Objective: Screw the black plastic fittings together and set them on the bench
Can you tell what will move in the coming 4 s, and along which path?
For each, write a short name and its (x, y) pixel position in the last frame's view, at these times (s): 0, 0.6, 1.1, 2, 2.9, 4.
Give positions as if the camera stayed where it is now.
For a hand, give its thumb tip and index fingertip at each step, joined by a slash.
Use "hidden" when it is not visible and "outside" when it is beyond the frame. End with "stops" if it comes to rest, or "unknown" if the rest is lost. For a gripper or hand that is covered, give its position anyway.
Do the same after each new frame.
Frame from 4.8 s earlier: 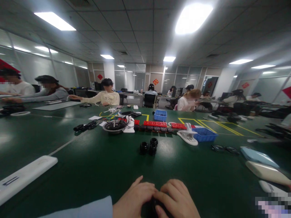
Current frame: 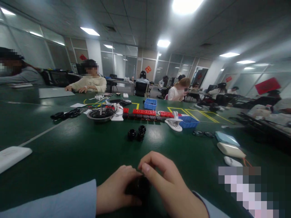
black plastic pipe fitting: hidden (140, 186) (136, 186) (136, 188) (135, 193) (139, 187)
right hand: (140, 165)/(139, 175) (140, 189)/(139, 182) (140, 188)/(137, 179) (144, 200)/(135, 185) (131, 213)/(131, 195) (149, 183)/(149, 185)

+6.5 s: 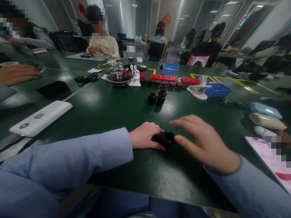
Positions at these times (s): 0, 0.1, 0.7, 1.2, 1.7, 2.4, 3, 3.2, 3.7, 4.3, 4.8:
black plastic pipe fitting: (165, 139) (163, 138) (163, 132) (164, 131) (166, 135) (163, 134) (162, 134) (162, 134) (162, 135) (166, 133) (166, 134)
left hand: (165, 150)/(163, 138) (165, 149)/(160, 138) (166, 143)/(162, 134) (162, 141)/(164, 133) (166, 146)/(165, 134) (166, 146)/(164, 134) (166, 146)/(164, 134) (166, 145)/(164, 135) (165, 146)/(163, 135) (163, 143)/(164, 135) (166, 147)/(165, 134)
right hand: (170, 139)/(167, 128) (166, 141)/(162, 131) (169, 136)/(162, 126) (169, 148)/(162, 146) (176, 127)/(173, 128) (173, 132)/(165, 126) (172, 134)/(164, 129) (170, 135)/(164, 129) (171, 136)/(163, 129) (171, 148)/(163, 147) (174, 126)/(173, 127)

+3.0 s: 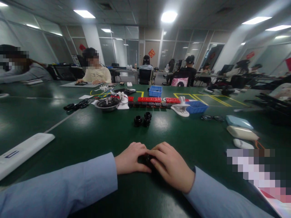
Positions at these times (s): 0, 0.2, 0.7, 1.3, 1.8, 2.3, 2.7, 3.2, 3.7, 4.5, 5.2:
black plastic pipe fitting: (146, 160) (146, 160) (146, 160) (149, 158) (151, 159) (148, 159) (147, 159) (147, 159) (153, 159) stops
left hand: (151, 173)/(150, 159) (151, 172)/(149, 159) (151, 173)/(149, 159) (149, 169)/(150, 159) (151, 174)/(150, 158) (151, 174)/(150, 159) (151, 174)/(148, 160) (151, 174)/(153, 152) (87, 96)/(48, 61) (132, 131)/(132, 119) (121, 112)/(114, 112)
right hand: (153, 159)/(147, 155) (152, 161)/(147, 155) (153, 162)/(145, 155) (150, 178)/(144, 177) (156, 150)/(157, 150) (152, 158)/(150, 146) (152, 161)/(148, 155) stops

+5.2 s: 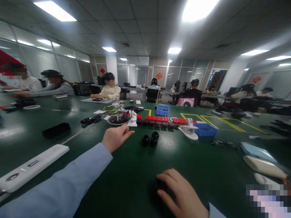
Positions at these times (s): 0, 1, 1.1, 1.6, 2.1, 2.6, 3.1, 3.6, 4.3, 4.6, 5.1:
black plastic pipe fitting: (161, 185) (160, 184) (160, 185) (160, 185) (159, 186) (161, 184) (161, 185) (155, 188) (152, 188) (155, 187) (157, 187)
left hand: (132, 131)/(125, 131) (143, 160)/(148, 163) (145, 167)/(148, 172) (145, 173)/(148, 181) (146, 178)/(147, 187) (151, 166)/(156, 155) (159, 186)/(160, 173) (159, 205)/(156, 188) (159, 206)/(153, 190) (158, 203)/(153, 189) (160, 205)/(153, 188)
right hand: (161, 190)/(156, 180) (160, 189)/(155, 180) (160, 190)/(155, 181) (160, 191)/(156, 182) (160, 191)/(155, 182) (161, 189)/(155, 176) (163, 186)/(158, 179) (162, 191)/(153, 182) (158, 200)/(150, 197) (163, 207)/(150, 205) (163, 189)/(171, 201)

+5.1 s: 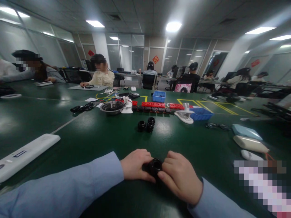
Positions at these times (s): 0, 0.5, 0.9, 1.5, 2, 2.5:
right hand: (158, 170)/(166, 179) (163, 164)/(161, 144) (155, 171)/(151, 164) (156, 172)/(150, 162) (157, 172)/(150, 162) (155, 176)/(146, 166)

